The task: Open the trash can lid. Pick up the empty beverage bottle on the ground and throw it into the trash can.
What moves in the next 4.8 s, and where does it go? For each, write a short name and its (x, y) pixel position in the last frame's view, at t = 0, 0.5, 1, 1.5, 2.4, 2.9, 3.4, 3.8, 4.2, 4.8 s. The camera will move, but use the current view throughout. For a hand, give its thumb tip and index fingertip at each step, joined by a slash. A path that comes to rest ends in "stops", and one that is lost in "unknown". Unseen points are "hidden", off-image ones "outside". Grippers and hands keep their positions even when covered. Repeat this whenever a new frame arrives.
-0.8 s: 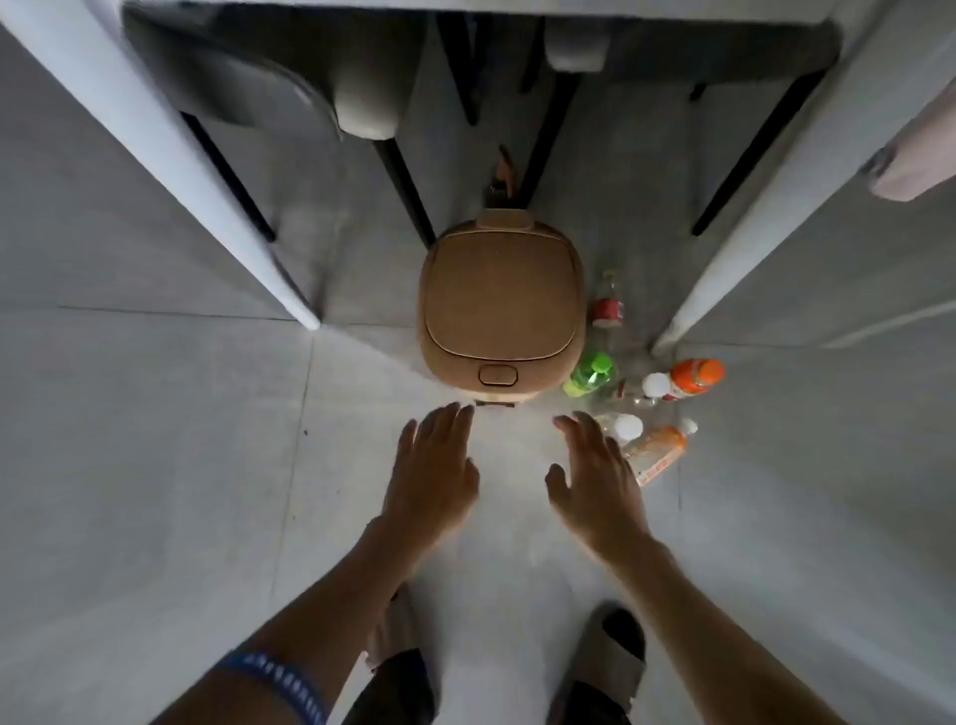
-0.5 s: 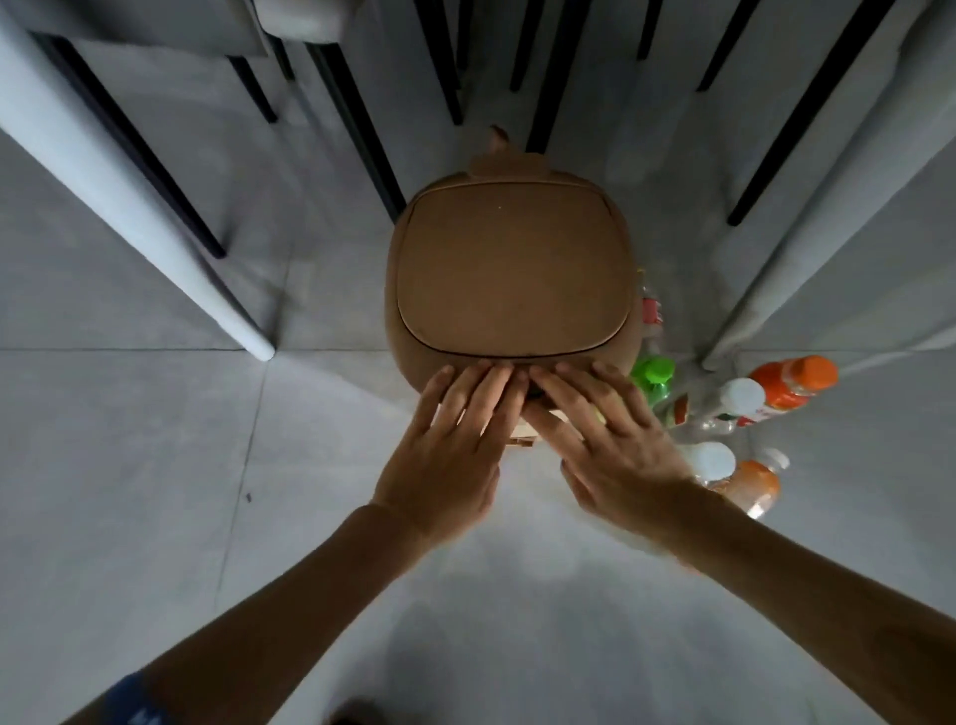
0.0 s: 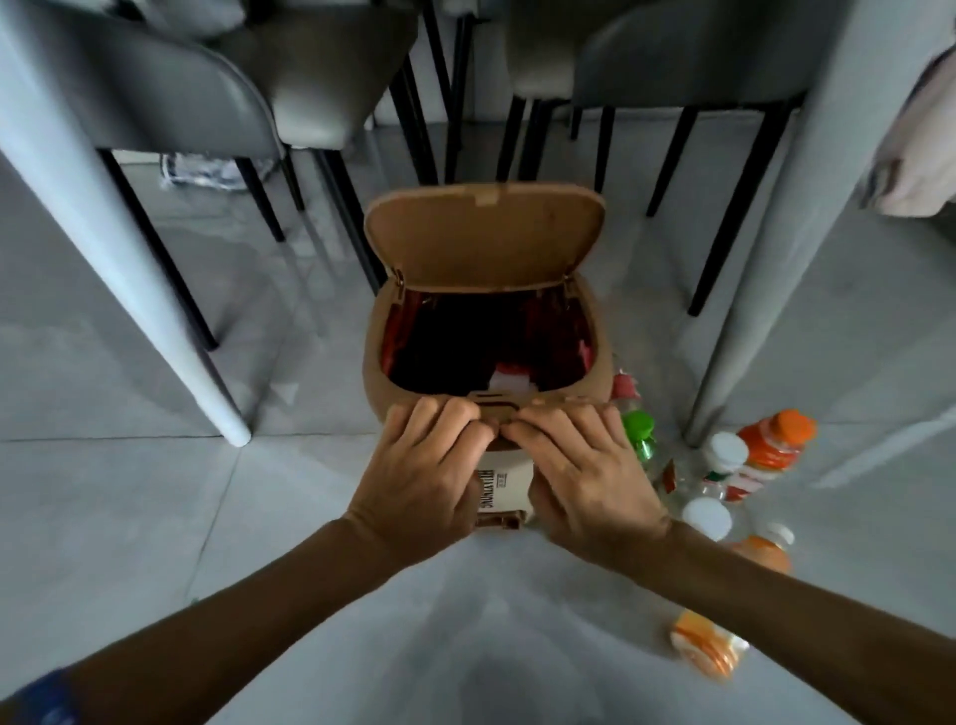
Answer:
green tea bottle with green cap: (638, 438) (638, 438) (627, 486) (587, 139) (470, 303) (444, 340) stops
clear C100 bottle with yellow-white label: (699, 523) (699, 523) (699, 523) (753, 253) (529, 352) stops
clear bottle with white cap and red-green label: (699, 471) (699, 471) (699, 471) (699, 471) (699, 471) (699, 471) (688, 487) (593, 236) (421, 347) (429, 362)
orange-capped bottle with orange-white label: (765, 453) (765, 453) (765, 453) (765, 453) (765, 453) (765, 453) (753, 466) (744, 350) (555, 290) hidden
left hand: (469, 460)/(473, 433) (637, 465)/(680, 423) (619, 478)/(632, 461) outside (465, 319)/(465, 303) (735, 445)/(742, 405) (706, 481)/(702, 451) (667, 132)/(632, 99) (430, 325)/(412, 314) (686, 324)/(677, 307)
right hand: (541, 461)/(514, 422) (701, 479)/(697, 453) (688, 528)/(675, 481) (863, 95)/(889, 46) (559, 313)/(557, 300) (772, 397)/(771, 373) (766, 456)/(770, 414) (776, 298)/(814, 270) (574, 223)/(618, 181) (691, 356)/(693, 340)

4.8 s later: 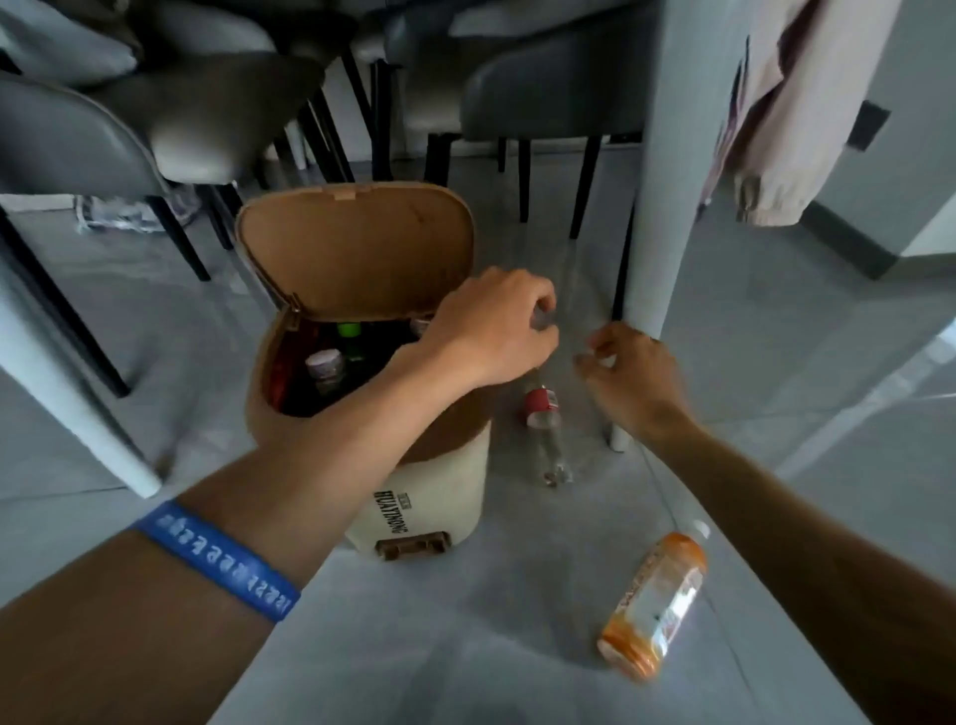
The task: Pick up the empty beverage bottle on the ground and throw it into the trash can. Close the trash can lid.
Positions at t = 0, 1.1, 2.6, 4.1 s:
brown trash can lid: (358, 250) (358, 250) (358, 250) (369, 342)
clear cola bottle with red label: (545, 428) (583, 499) hidden hidden
orange drink bottle with white cap: (656, 602) (640, 536) (317, 371) hidden
left hand: (559, 326)/(554, 310) (609, 496)/(556, 462) (337, 405)/(333, 398) (339, 474)/(325, 419)
right hand: (581, 358)/(583, 343) (604, 514)/(636, 500) (378, 352)/(370, 302) (388, 453)/(413, 406)

